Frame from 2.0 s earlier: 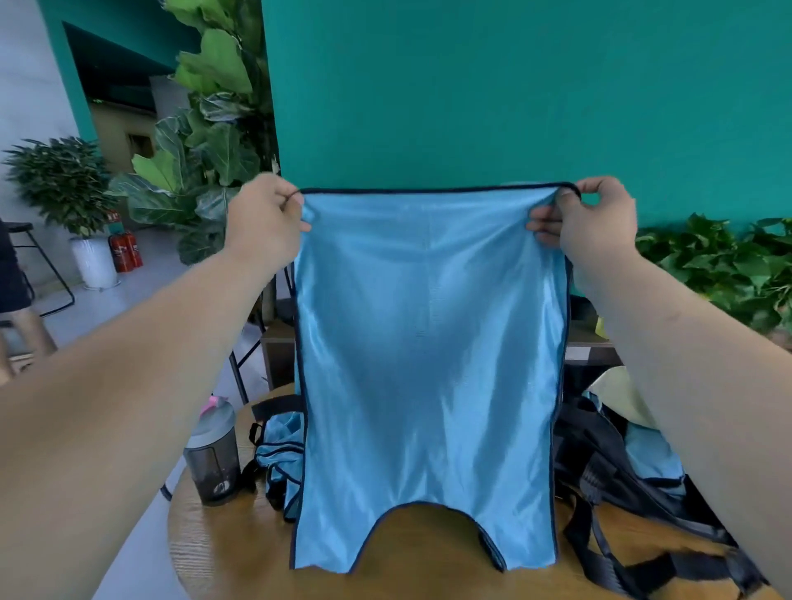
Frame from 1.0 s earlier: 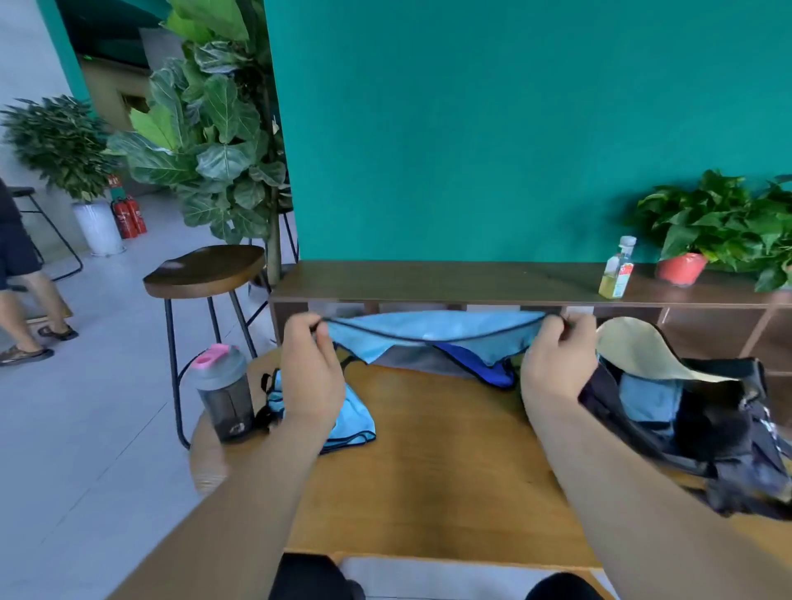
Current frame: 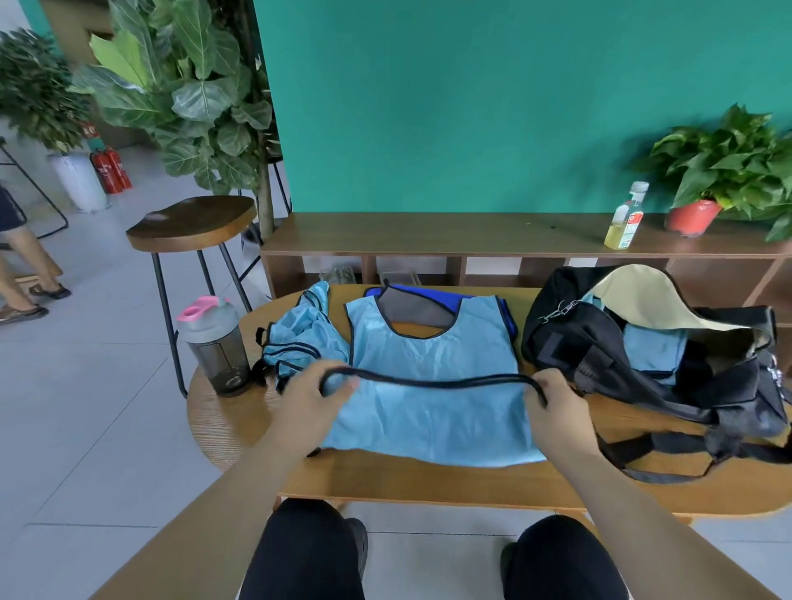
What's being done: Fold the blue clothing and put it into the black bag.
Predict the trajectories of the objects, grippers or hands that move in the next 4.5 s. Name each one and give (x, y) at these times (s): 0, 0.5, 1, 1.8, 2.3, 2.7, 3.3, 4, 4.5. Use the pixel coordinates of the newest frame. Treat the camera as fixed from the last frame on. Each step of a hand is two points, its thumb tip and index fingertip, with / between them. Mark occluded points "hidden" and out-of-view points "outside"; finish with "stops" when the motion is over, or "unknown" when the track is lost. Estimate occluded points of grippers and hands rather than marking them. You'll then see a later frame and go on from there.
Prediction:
light blue sports vest: (433, 390) (436, 395) (438, 398) (438, 392) (440, 401) (436, 422) (430, 389) (418, 404) (437, 410)
left hand: (354, 381)/(352, 372) (369, 447)/(373, 438) (367, 416)/(358, 403) (342, 361)/(336, 358) (360, 385)/(364, 358) (345, 408)/(351, 396) (330, 325)/(347, 318) (333, 355)/(344, 346) (364, 358)/(371, 344)
right hand: (532, 388)/(533, 387) (538, 422)/(541, 420) (519, 417)/(522, 415) (549, 384)/(552, 376) (525, 388)/(517, 364) (526, 411)/(519, 401) (534, 347)/(513, 331) (514, 376)/(502, 362) (523, 386)/(508, 358)

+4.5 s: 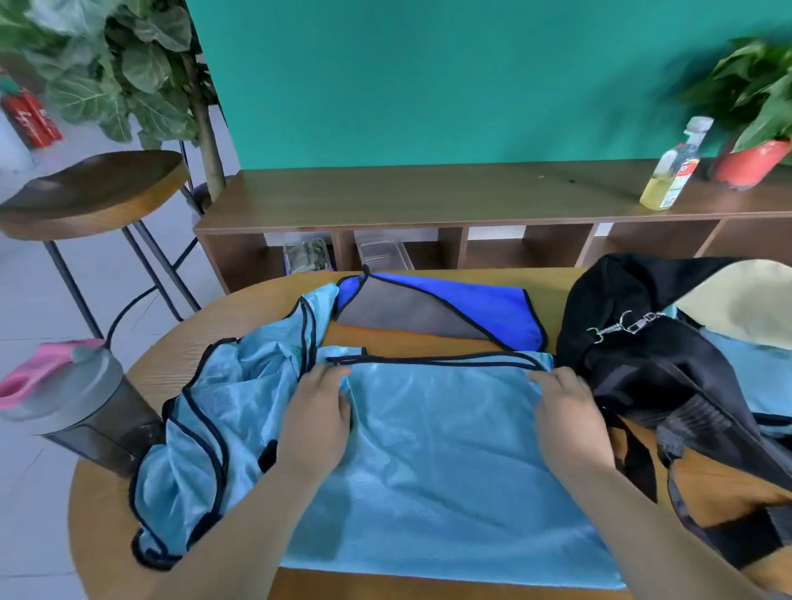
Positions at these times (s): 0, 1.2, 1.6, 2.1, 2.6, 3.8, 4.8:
light blue sports vest: (443, 460) (434, 462) (436, 461) (448, 485) (439, 506) (431, 504) (431, 504)
light blue sports vest: (229, 414) (229, 414) (229, 414) (229, 414) (229, 414) (239, 359) (249, 387)
left hand: (337, 396)/(347, 373) (306, 369)/(306, 355) (319, 386)/(322, 363) (390, 444)/(358, 395) (377, 437)/(345, 388) (271, 379)/(291, 337) (367, 523)/(348, 453)
right hand: (560, 423)/(537, 381) (553, 379)/(557, 370) (537, 392)/(558, 361) (490, 438)/(515, 394) (501, 420)/(523, 387) (503, 421)/(526, 385) (479, 513)/(488, 458)

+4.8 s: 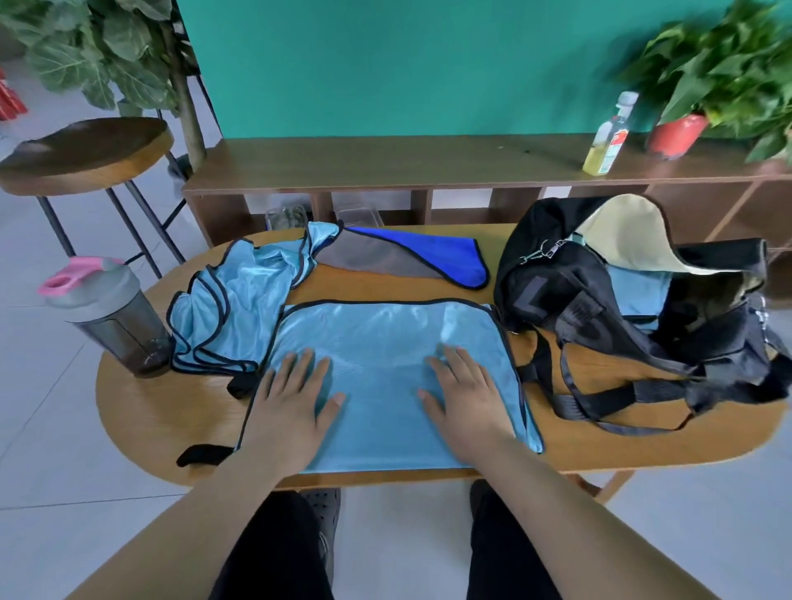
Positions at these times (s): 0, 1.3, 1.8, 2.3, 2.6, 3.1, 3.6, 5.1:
light blue sports vest: (386, 384) (382, 387) (380, 386) (384, 388) (384, 388) (379, 386) (382, 389) (349, 381)
left hand: (337, 395)/(324, 354) (483, 450)/(489, 406) (480, 452)/(485, 408) (482, 459)/(486, 409) (482, 485)/(488, 421) (503, 485)/(501, 420) (512, 481)/(500, 427) (379, 405)/(407, 407)
right hand: (423, 388)/(433, 355) (587, 428)/(571, 420) (515, 430)/(521, 424) (544, 435)/(538, 437) (554, 457)/(546, 451) (527, 442)/(511, 410) (465, 351)/(461, 320) (458, 263)/(454, 276)

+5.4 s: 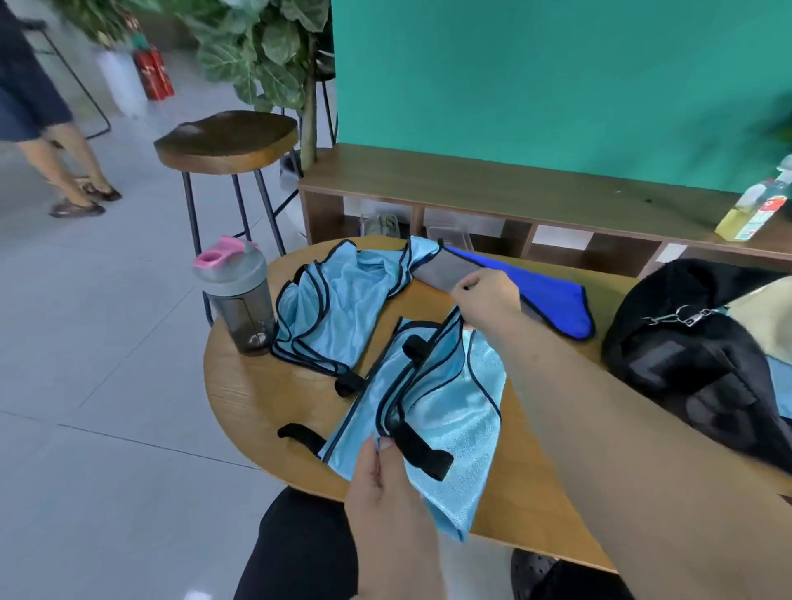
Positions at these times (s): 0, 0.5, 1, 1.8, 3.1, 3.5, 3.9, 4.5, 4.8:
light blue sports vest: (427, 414) (423, 420) (476, 446) (484, 445) (477, 441) (474, 442) (477, 442) (498, 440) (495, 442)
left hand: (384, 440)/(390, 423) (346, 438)/(356, 427) (396, 382)/(396, 365) (405, 358)/(388, 356) (455, 413)/(452, 382) (456, 413)/(453, 383) (455, 414)/(448, 382) (450, 404)/(447, 373) (456, 430)/(443, 379)
right hand: (464, 293)/(460, 305) (443, 364)/(448, 338) (533, 432)/(566, 417) (563, 398)/(557, 378) (474, 339)/(465, 332) (456, 351)/(456, 354) (501, 334)/(499, 328) (572, 395)/(584, 373) (576, 392)/(574, 397)

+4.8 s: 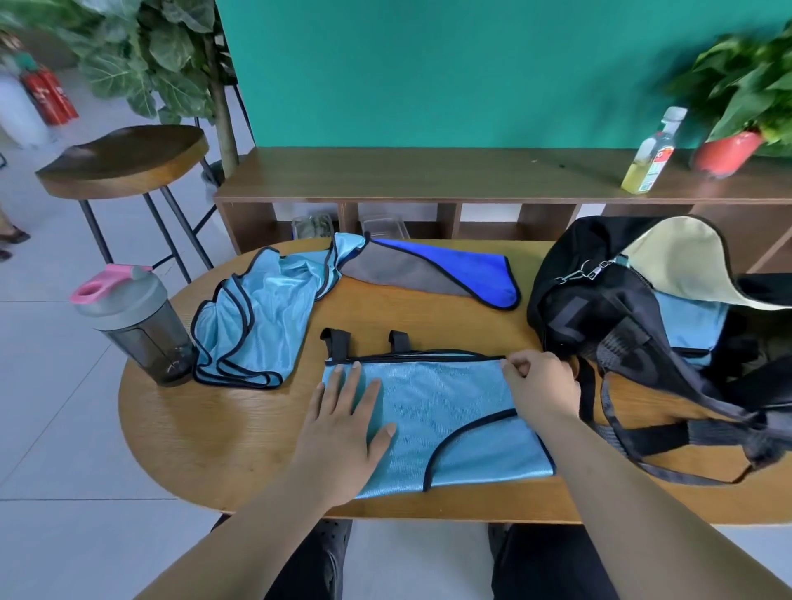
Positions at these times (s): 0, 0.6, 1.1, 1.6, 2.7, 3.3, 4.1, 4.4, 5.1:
light blue sports vest: (433, 423) (423, 414) (421, 412) (425, 412) (427, 438) (387, 420) (373, 424) (380, 425) (415, 426)
left hand: (391, 420)/(375, 372) (403, 414)/(378, 362) (381, 403)/(359, 360) (476, 476)/(457, 408) (477, 534)/(483, 481) (374, 481)/(387, 463) (351, 440)/(347, 420) (357, 451)/(355, 417) (382, 467)/(383, 435)
right hand: (504, 360)/(505, 365) (444, 392)/(454, 352) (462, 394)/(473, 355) (523, 377)/(525, 357) (517, 425)/(525, 412) (429, 339)/(436, 336) (381, 412)/(377, 387) (390, 411)/(387, 388) (427, 417)/(404, 396)

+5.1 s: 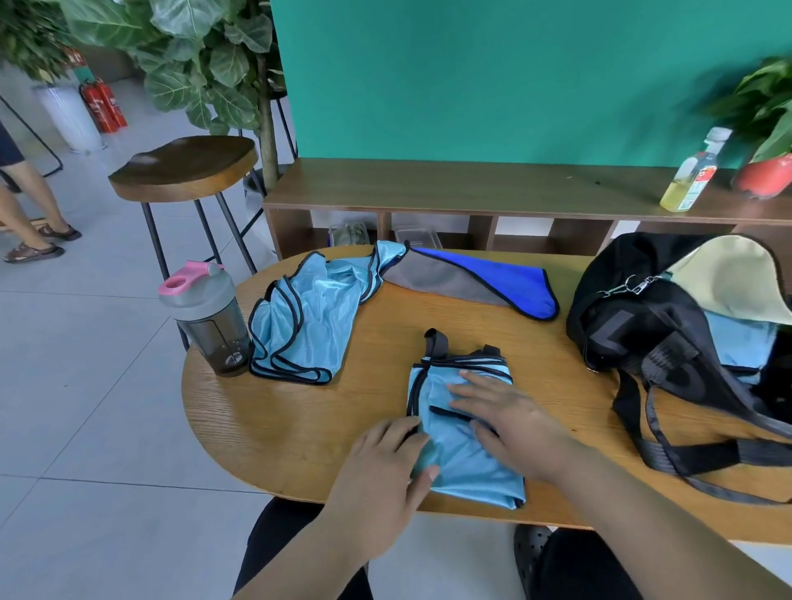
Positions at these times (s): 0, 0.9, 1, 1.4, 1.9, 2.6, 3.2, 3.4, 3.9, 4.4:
light blue sports vest: (462, 427) (473, 424) (473, 425) (476, 428) (479, 440) (481, 439) stops
left hand: (434, 462)/(431, 433) (482, 509)/(490, 437) (478, 496)/(489, 442) (470, 477)/(489, 447) (485, 420)/(461, 378) (475, 408)/(472, 361) (476, 405)/(486, 372) (478, 408)/(477, 372) (487, 413)/(478, 366) (484, 414)/(467, 360)
right hand: (473, 420)/(450, 399) (514, 485)/(510, 453) (520, 487)/(512, 454) (540, 497)/(526, 475) (492, 409)/(497, 367) (486, 381)/(484, 364) (491, 375)/(490, 367) (494, 357)/(497, 352) (512, 342)/(510, 350) (505, 385)/(505, 351)

